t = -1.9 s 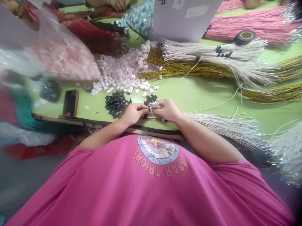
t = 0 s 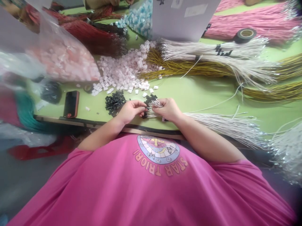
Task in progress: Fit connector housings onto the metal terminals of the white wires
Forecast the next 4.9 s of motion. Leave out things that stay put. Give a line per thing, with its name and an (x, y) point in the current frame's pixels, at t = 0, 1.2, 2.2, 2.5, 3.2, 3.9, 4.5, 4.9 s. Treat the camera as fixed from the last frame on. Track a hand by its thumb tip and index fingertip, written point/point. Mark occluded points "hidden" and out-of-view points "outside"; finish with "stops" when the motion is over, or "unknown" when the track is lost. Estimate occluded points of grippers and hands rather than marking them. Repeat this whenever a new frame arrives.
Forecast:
left hand: (146, 109)/(146, 107) (133, 100)/(134, 100) (146, 107)/(147, 106) (145, 108)/(146, 106) (147, 110)/(147, 108) (148, 110)/(148, 108) (142, 111)/(144, 109) (125, 93)/(123, 92)

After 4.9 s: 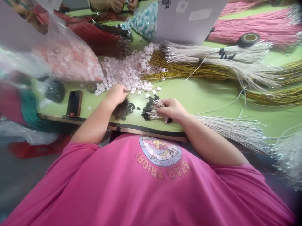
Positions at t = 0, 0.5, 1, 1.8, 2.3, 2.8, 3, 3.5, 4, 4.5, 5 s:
left hand: (128, 94)/(126, 92) (143, 107)/(143, 105) (151, 111)/(151, 109) (153, 112)/(154, 112) (120, 92)/(119, 91) (123, 96)/(124, 93) (123, 94)/(123, 92) (151, 110)/(150, 108) (152, 111)/(150, 108) (149, 110)/(149, 108) (125, 95)/(125, 95)

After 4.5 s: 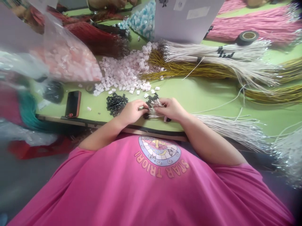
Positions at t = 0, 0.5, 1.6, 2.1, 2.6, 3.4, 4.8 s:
left hand: (147, 110)/(148, 108) (123, 95)/(124, 94) (150, 107)/(150, 105) (153, 110)/(153, 108) (127, 97)/(128, 95) (148, 109)/(147, 108) (123, 94)/(125, 92)

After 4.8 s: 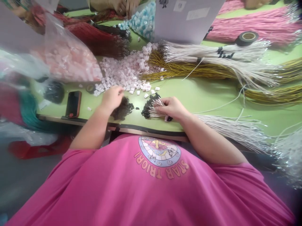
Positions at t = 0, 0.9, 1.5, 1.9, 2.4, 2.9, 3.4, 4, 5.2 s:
left hand: (124, 94)/(125, 92) (119, 95)/(121, 95) (149, 106)/(150, 108) (150, 109)/(151, 107) (150, 109)/(151, 107) (153, 110)/(155, 109) (122, 92)/(120, 95) (145, 104)/(146, 106) (152, 111)/(154, 111)
right hand: (156, 109)/(155, 108) (156, 111)/(157, 112) (157, 110)/(157, 111) (156, 108)/(158, 111) (156, 108)/(160, 111) (155, 110)/(156, 112) (157, 110)/(156, 110) (159, 111)/(159, 111) (157, 111)/(160, 112)

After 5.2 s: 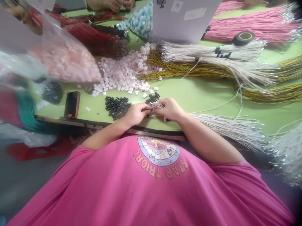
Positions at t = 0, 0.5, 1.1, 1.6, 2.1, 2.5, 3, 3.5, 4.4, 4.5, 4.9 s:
left hand: (151, 111)/(153, 111) (118, 97)/(121, 96) (137, 105)/(137, 104) (146, 108)/(147, 105) (149, 110)/(149, 107) (148, 110)/(148, 107) (151, 111)/(151, 109) (121, 98)/(121, 98) (149, 109)/(151, 108) (149, 108)/(151, 107) (151, 110)/(152, 109)

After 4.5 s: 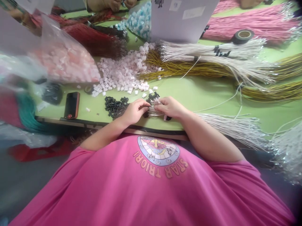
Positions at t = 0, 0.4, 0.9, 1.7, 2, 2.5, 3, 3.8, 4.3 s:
left hand: (148, 108)/(150, 107) (150, 110)/(151, 109) (133, 100)/(135, 99) (147, 110)/(146, 110) (150, 105)/(150, 104) (150, 108)/(151, 106) (150, 109)/(152, 107) (128, 99)/(129, 97) (125, 94)/(126, 94)

